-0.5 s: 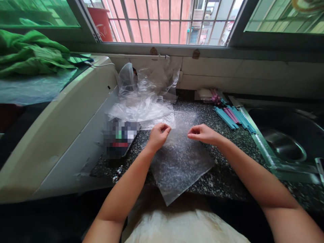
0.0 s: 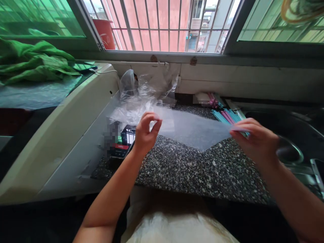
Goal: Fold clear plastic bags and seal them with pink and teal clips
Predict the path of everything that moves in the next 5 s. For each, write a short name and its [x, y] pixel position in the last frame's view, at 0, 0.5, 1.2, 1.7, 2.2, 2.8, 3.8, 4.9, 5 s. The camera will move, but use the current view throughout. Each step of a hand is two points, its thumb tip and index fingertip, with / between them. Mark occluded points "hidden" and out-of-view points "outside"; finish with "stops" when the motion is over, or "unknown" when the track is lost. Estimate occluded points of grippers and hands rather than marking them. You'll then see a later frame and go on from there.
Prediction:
clear plastic bag: [193, 130] [184, 167] [183, 170] [181, 154] [181, 152] [179, 153] [179, 156] [183, 179] [183, 177]
left hand: [160, 122]/[159, 123] [157, 177]/[161, 179] [154, 180]/[162, 175] [156, 163]/[156, 169] [157, 158]/[155, 166] [156, 158]/[154, 167] [163, 172]/[162, 162] [168, 150]/[160, 158] [171, 148]/[164, 155]
right hand: [231, 134]/[233, 134] [214, 169]/[207, 168] [211, 166]/[205, 166] [208, 159]/[212, 167] [203, 150]/[212, 160] [204, 156]/[210, 163] [194, 163]/[195, 165] [212, 179]/[226, 186] [212, 180]/[227, 187]

